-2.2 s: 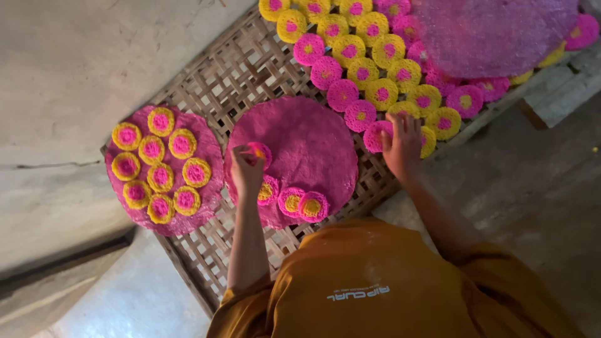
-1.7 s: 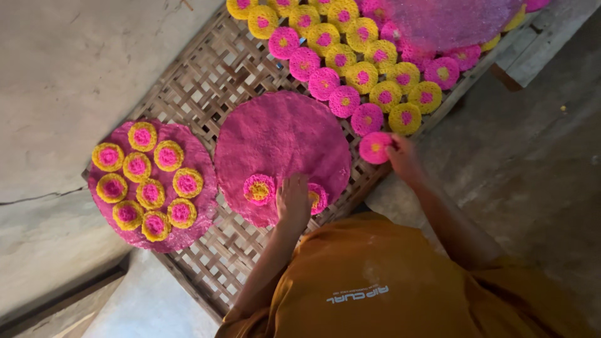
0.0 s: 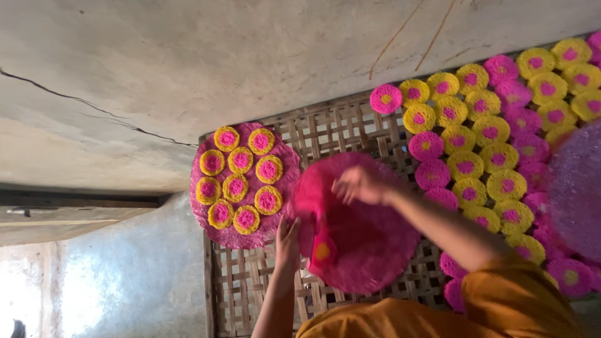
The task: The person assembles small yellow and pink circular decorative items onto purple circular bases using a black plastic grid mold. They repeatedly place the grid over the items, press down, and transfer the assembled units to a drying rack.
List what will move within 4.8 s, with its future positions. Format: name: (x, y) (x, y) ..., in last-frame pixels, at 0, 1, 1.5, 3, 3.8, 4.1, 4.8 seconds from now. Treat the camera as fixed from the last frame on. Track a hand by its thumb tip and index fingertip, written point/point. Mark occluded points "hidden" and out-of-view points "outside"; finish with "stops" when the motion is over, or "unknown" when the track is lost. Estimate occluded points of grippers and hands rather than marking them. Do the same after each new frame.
round pink plastic mat: (355, 223) (309, 195) (313, 193) (313, 193) (313, 193) (314, 189) (550, 163)
pink disc with yellow center: hidden (369, 144) (388, 122) (361, 129) stops
pink disc with yellow center: (322, 252) (322, 252) (301, 230) (391, 138) (363, 156) stops
left hand: (297, 220)/(294, 210) (271, 219)/(252, 210) (300, 233)/(293, 229) (342, 254)/(334, 236) (319, 263)/(310, 246) (276, 275)/(268, 261) (304, 259)/(296, 244)
right hand: (344, 182)/(341, 182) (369, 143)/(372, 136) (387, 114)/(392, 104) (390, 117)/(400, 113) (332, 147)/(342, 118) (348, 188)/(360, 182) outside

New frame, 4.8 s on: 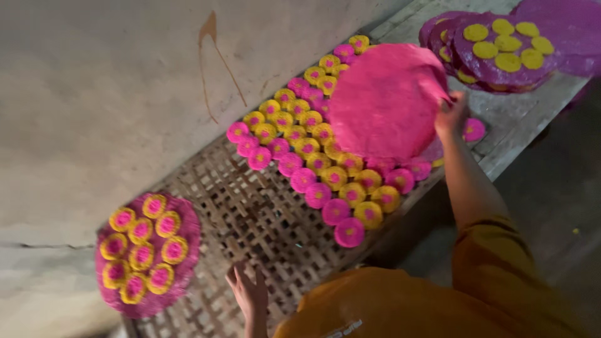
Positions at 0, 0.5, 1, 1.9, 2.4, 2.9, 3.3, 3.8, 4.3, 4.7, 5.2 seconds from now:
round pink plastic mat: (389, 101) (380, 136) stops
round pink plastic mat: (148, 254) (166, 250) (168, 275) (225, 288) stops
yellow disc with pink center: (154, 206) (154, 206) (170, 229) (252, 225) (275, 181) stops
yellow disc with pink center: (122, 220) (122, 220) (139, 247) (187, 277) stops
yellow disc with pink center: (168, 224) (168, 224) (191, 242) (218, 252) (234, 257) (275, 214) (285, 197) stops
yellow disc with pink center: (140, 231) (140, 231) (159, 257) (207, 278) (207, 278) (207, 278) (207, 278) (207, 278) (213, 275) (315, 237) (324, 229)
yellow disc with pink center: (114, 247) (114, 247) (133, 277) (189, 308) stops
yellow disc with pink center: (175, 250) (175, 250) (192, 274) (267, 276) (267, 276) (267, 276) (265, 275) (302, 231) (305, 212) stops
yellow disc with pink center: (142, 256) (142, 256) (162, 284) (221, 299) stops
yellow disc with pink center: (116, 274) (116, 274) (137, 306) (202, 330) stops
yellow disc with pink center: (160, 279) (160, 279) (190, 294) (274, 309) stops
yellow disc with pink center: (133, 287) (133, 287) (162, 317) (241, 333) stops
left hand: (259, 270)/(245, 261) (222, 268)/(211, 261) (221, 281)/(223, 277) (249, 242)/(239, 232) (234, 255)/(225, 251) (262, 253)/(254, 238) (258, 274)/(251, 265) (243, 261)/(235, 253) (222, 271)/(217, 266) (303, 240)/(301, 230) (294, 262)/(289, 245)
right hand: (440, 96)/(450, 92) (375, 158)/(376, 148) (276, 261)/(274, 258) (261, 218)/(260, 215) (281, 179)/(278, 166) (276, 212)/(277, 206) (290, 196)/(290, 181) (303, 230)/(301, 224) (300, 222)/(304, 212) (323, 239)/(319, 235) (331, 236)/(336, 223)

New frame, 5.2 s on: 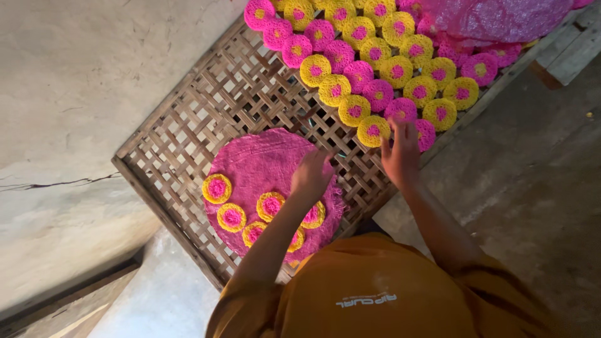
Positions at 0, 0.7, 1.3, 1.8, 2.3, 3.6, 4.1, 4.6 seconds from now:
yellow disc with pink center: (217, 189) (217, 189) (217, 185) (273, 111) (247, 36) (224, 40) stops
yellow disc with pink center: (374, 131) (352, 135) stops
yellow disc with pink center: (231, 218) (231, 218) (231, 218) (231, 218) (238, 220) (251, 58) (240, 58) (240, 58)
yellow disc with pink center: (271, 206) (271, 206) (271, 206) (271, 206) (271, 206) (262, 208) (265, 131) (269, 77)
yellow disc with pink center: (255, 235) (255, 235) (255, 235) (255, 235) (255, 235) (255, 235) (255, 235) (237, 231)
yellow disc with pink center: (312, 214) (379, 161) (380, 159) (369, 160) stops
left hand: (338, 169)/(331, 152) (283, 187)/(273, 178) (216, 187)/(204, 190) (238, 196)/(215, 188) (215, 214)/(211, 213) (265, 209)/(253, 204) (267, 185)/(255, 176) (250, 232)/(227, 222)
right hand: (381, 140)/(389, 125) (385, 161)/(384, 149) (376, 153)/(375, 139) (271, 108)/(271, 105) (249, 29)/(242, 14) (264, 49)/(250, 34) (272, 128)/(274, 127) (281, 75)/(275, 53)

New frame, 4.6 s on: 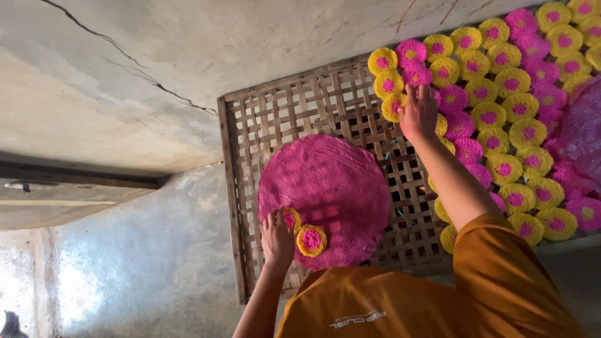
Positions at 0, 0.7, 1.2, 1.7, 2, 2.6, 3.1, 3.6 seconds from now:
round pink plastic mat: (324, 202) (324, 202) (324, 202) (324, 202) (324, 202) (338, 208) (580, 136) outside
yellow disc with pink center: (289, 221) (367, 172) (402, 130) stops
yellow disc with pink center: (311, 240) (311, 240) (321, 234) (384, 190) (403, 153) (418, 151) stops
left hand: (295, 226)/(281, 207) (330, 226)/(319, 205) (319, 229)/(310, 224) (333, 239)/(323, 215) (315, 244)/(309, 218) (315, 236)/(304, 216) (407, 201)/(407, 182) (492, 144)/(486, 127)
right hand: (400, 109)/(408, 89) (369, 166)/(367, 165) (406, 130)/(411, 115) (388, 184)/(383, 178) (407, 148)/(413, 134) (380, 186)/(385, 181) outside outside

